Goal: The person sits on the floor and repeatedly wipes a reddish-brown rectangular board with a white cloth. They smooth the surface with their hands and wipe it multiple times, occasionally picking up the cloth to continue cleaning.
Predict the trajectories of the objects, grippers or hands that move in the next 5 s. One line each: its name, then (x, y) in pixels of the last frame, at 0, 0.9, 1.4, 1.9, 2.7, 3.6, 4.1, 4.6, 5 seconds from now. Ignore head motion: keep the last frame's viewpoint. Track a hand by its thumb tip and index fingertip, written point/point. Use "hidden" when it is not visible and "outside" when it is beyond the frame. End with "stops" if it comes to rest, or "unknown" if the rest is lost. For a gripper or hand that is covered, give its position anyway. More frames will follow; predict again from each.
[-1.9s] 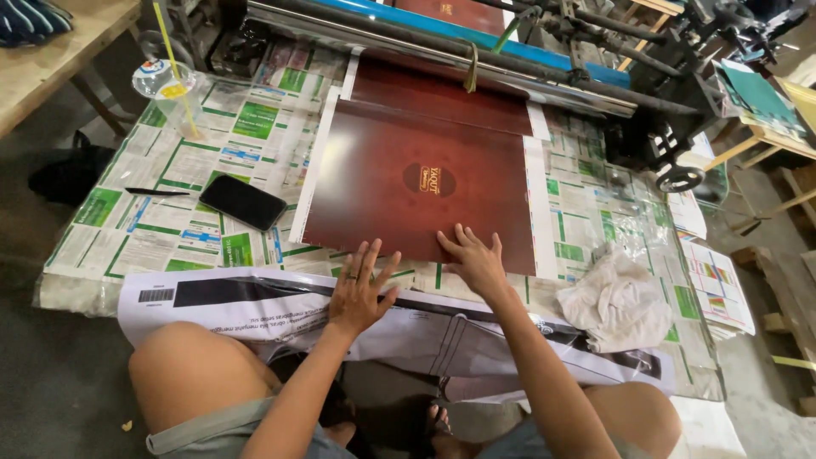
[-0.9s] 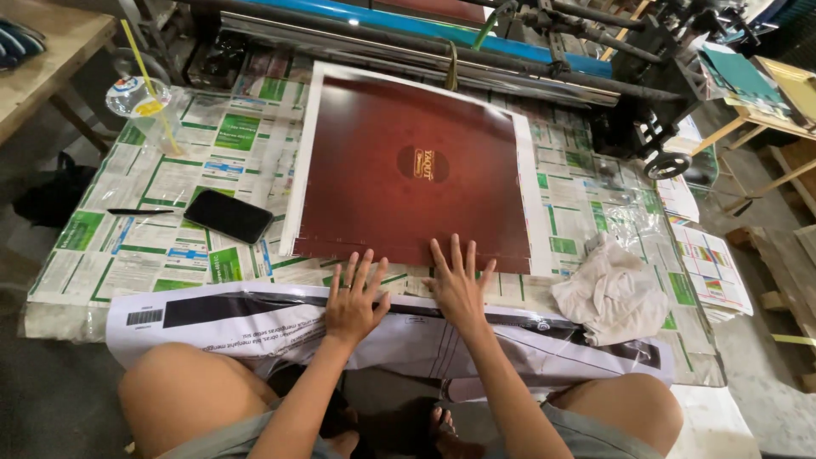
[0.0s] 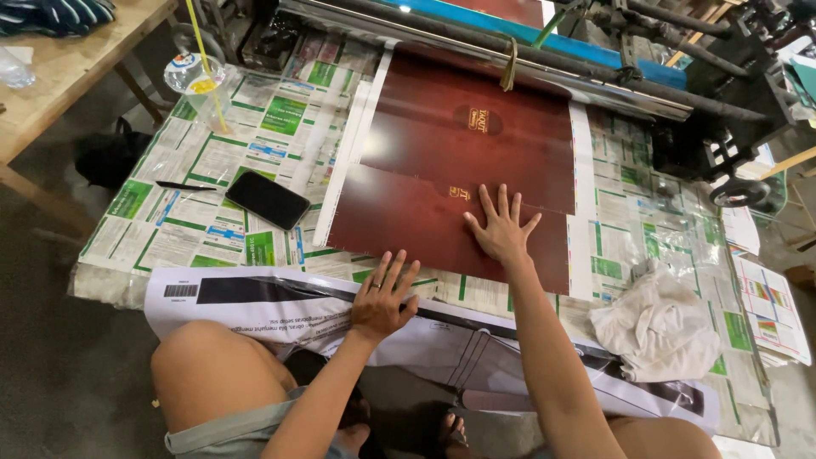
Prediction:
reddish-brown printed sheet: (477, 121) (479, 98) hidden hidden hidden hidden hidden hidden hidden
reddish-brown printed sheet: (449, 219) (458, 192) (459, 176) (469, 135) (464, 111) (474, 94) hidden hidden hidden
reddish-brown printed sheet: hidden hidden (439, 252) (439, 252) (439, 252) (452, 193) (455, 179) (467, 140) (469, 124)
right hand: (465, 216)/(484, 186) (470, 275)/(461, 249) (448, 283)/(468, 249) (454, 232)/(475, 201) (460, 200)/(478, 171) (472, 258)/(468, 240) (441, 287)/(459, 253) (446, 241)/(465, 209) (452, 219)/(471, 187)

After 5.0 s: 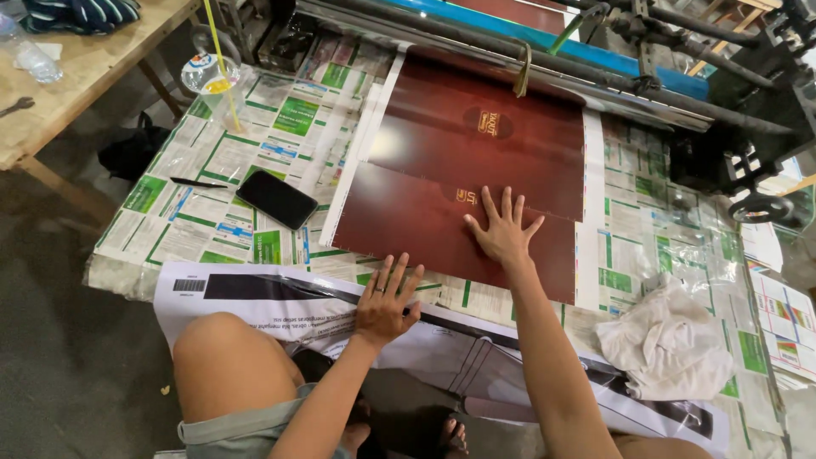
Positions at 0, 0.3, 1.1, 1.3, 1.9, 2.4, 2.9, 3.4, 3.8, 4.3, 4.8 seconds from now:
reddish-brown printed sheet: (487, 124) (491, 107) (493, 94) (493, 94) hidden hidden hidden hidden hidden hidden hidden
reddish-brown printed sheet: (454, 222) (454, 222) (464, 201) (459, 199) (463, 181) (478, 132) (488, 105) (495, 92) (495, 92) hidden hidden
reddish-brown printed sheet: hidden hidden hidden (431, 249) (431, 249) (431, 249) (431, 249) (473, 201) (493, 195) (478, 179) (495, 133)
left hand: (419, 301)/(421, 266) (417, 299)/(420, 265) (424, 305)/(417, 269) (424, 306)/(417, 269) (425, 303)/(417, 267) (424, 301)/(416, 268) (426, 302)/(420, 266) (430, 302)/(424, 263) (443, 311)/(442, 269) (444, 311)/(433, 266) (441, 314)/(429, 268)
right hand: (466, 219)/(487, 188) (469, 202)/(492, 172) (484, 269)/(473, 244) (488, 253)/(477, 239) (456, 282)/(471, 250) (467, 226)/(486, 194) (470, 197)/(491, 167) (468, 279)/(471, 245) (505, 245)/(506, 228) (467, 286)/(486, 254) (473, 227)/(495, 200)

